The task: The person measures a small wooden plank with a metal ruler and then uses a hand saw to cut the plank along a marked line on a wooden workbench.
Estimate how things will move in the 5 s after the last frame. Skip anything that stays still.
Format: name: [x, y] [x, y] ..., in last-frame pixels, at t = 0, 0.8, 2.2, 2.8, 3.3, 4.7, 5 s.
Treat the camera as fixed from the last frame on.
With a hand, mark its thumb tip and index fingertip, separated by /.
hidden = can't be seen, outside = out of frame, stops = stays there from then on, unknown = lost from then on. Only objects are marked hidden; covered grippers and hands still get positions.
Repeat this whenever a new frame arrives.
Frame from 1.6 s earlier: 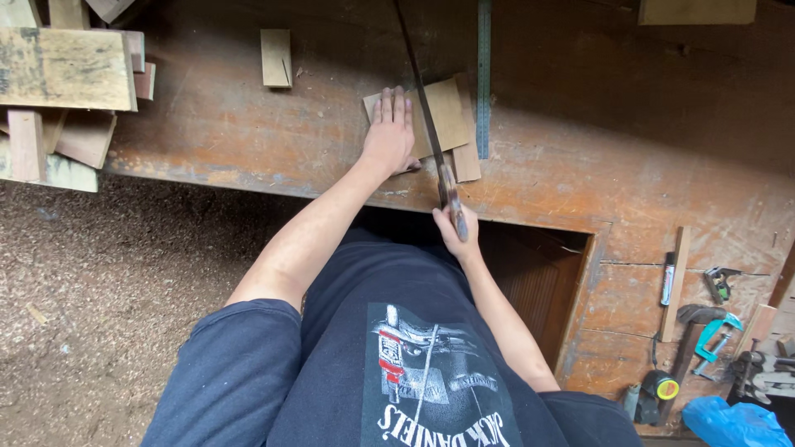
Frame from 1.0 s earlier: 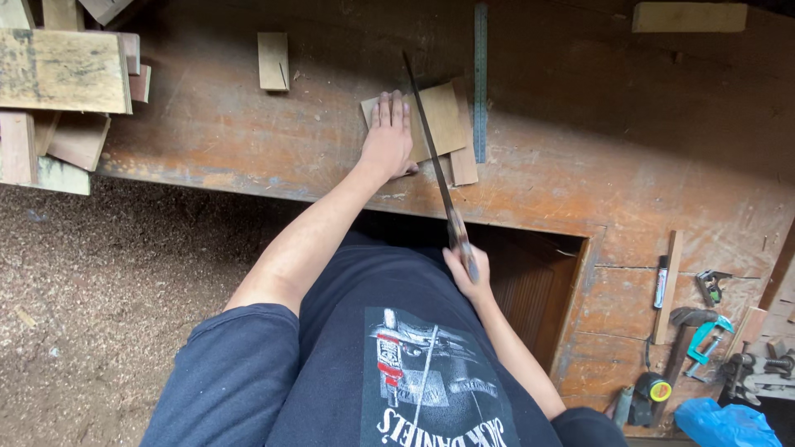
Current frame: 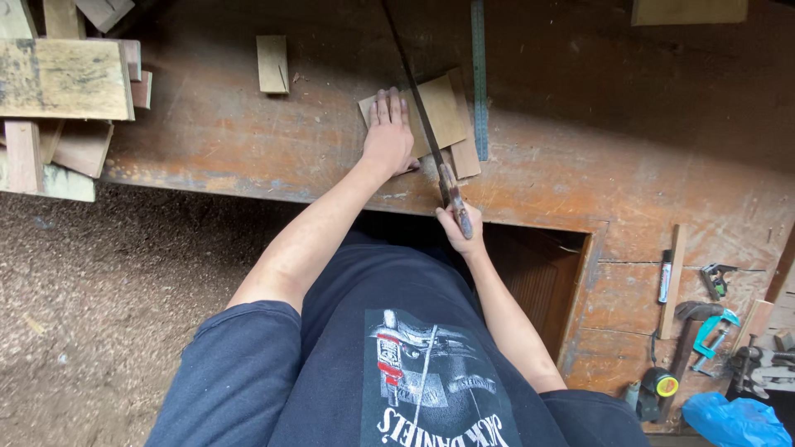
hand saw with wooden handle: [427, 127] [431, 150] [441, 174] [431, 137] [446, 190] [439, 145] [424, 127]
right hand: [439, 208]/[447, 216] [439, 229]/[448, 239] [452, 256]/[461, 262] [441, 223]/[451, 231] [457, 269]/[466, 275] [457, 227]/[466, 235] [446, 208]/[455, 213]

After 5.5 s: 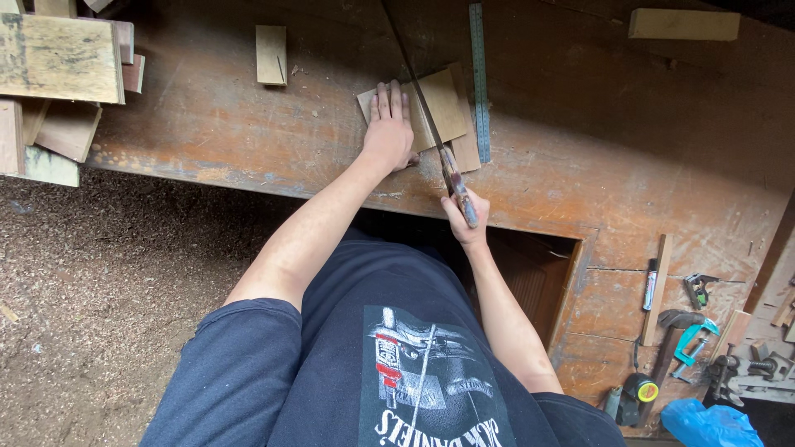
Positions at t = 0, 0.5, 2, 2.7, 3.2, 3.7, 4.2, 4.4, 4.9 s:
hand saw with wooden handle: [429, 117] [437, 159] [435, 143] [429, 126] [446, 176] [433, 137] [442, 162] [428, 113] [447, 183]
right hand: [445, 198]/[453, 206] [443, 239]/[453, 247] [444, 231]/[454, 238] [435, 215]/[445, 222] [452, 260]/[463, 270] [436, 226]/[447, 233] [448, 242]/[459, 249] [434, 196]/[443, 202] [456, 268]/[467, 275]

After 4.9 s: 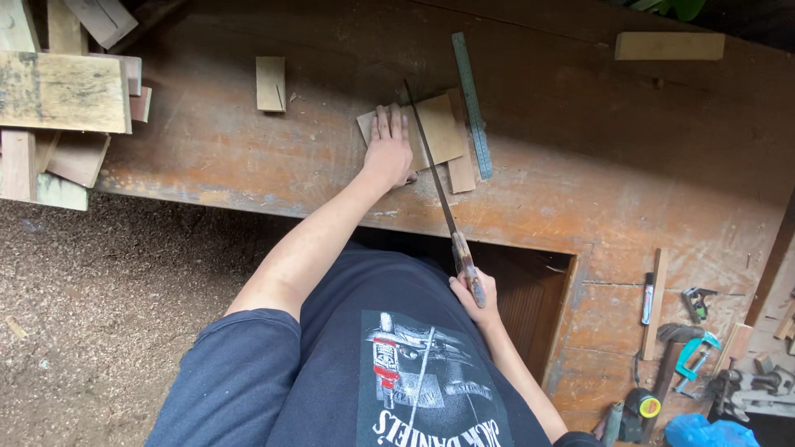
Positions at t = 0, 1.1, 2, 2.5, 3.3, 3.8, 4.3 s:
hand saw with wooden handle: [442, 199] [442, 179] [424, 134] [453, 182] [450, 179] [451, 180] [446, 184]
right hand: [453, 282]/[464, 288] [452, 258]/[462, 265] [434, 222]/[444, 227] [470, 260]/[480, 267] [464, 259]/[468, 265] [468, 264]/[478, 271] [460, 264]/[467, 270]

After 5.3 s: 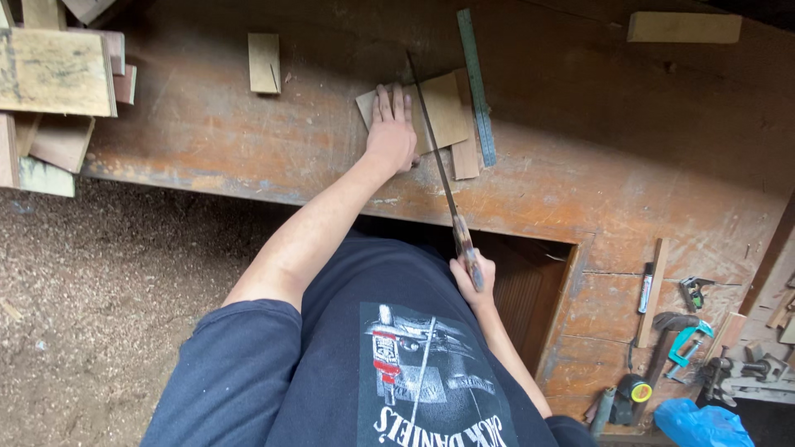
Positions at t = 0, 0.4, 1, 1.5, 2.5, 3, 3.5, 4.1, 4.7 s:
hand saw with wooden handle: [443, 179] [443, 161] [445, 176] [435, 158] [450, 199] [433, 168] [445, 199] [448, 209] [441, 191]
right hand: [452, 261]/[462, 265] [451, 247]/[460, 253] [457, 260]/[466, 265] [448, 238]/[457, 242] [460, 281]/[467, 283] [436, 251]/[445, 257] [447, 283]/[457, 292] [453, 296]/[464, 305] [444, 277]/[454, 284]

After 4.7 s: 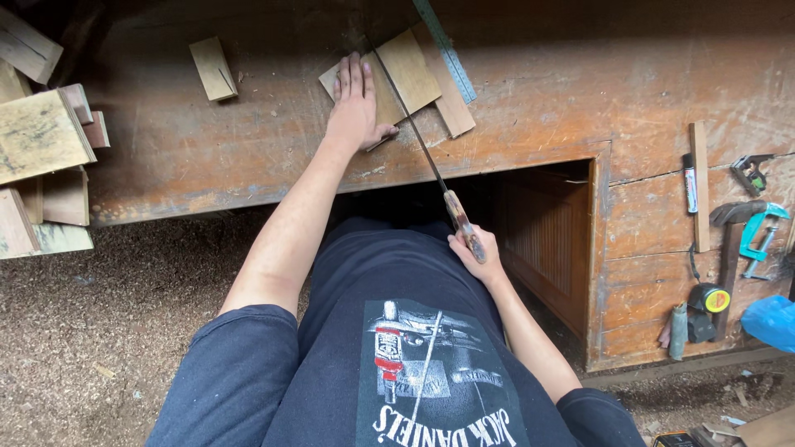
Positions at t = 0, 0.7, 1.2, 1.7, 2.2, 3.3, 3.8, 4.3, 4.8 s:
hand saw with wooden handle: [426, 153] [427, 147] [408, 114] [414, 124] [431, 151] [405, 110] [429, 150] [421, 135] [391, 84]
right hand: [451, 239]/[463, 244] [451, 236]/[464, 242] [436, 200]/[447, 205] [441, 206]/[454, 211] [461, 237]/[473, 244] [436, 203]/[448, 208] [455, 237]/[465, 242] [457, 219]/[470, 223] [426, 173]/[437, 176]

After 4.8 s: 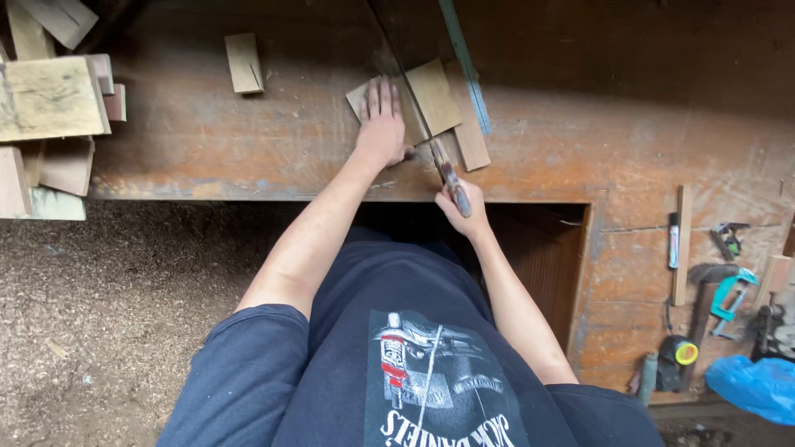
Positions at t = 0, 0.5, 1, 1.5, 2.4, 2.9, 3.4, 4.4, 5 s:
hand saw with wooden handle: [416, 106] [443, 177] [445, 168] [442, 174] [426, 129] [428, 138] [437, 168] [444, 173] [439, 165]
right hand: [437, 194]/[447, 198] [458, 259]/[469, 265] [468, 248]/[479, 252] [460, 252]/[470, 256] [447, 224]/[457, 228] [448, 228]/[458, 234] [455, 247]/[466, 253] [458, 259]/[470, 265] [450, 250]/[462, 255]

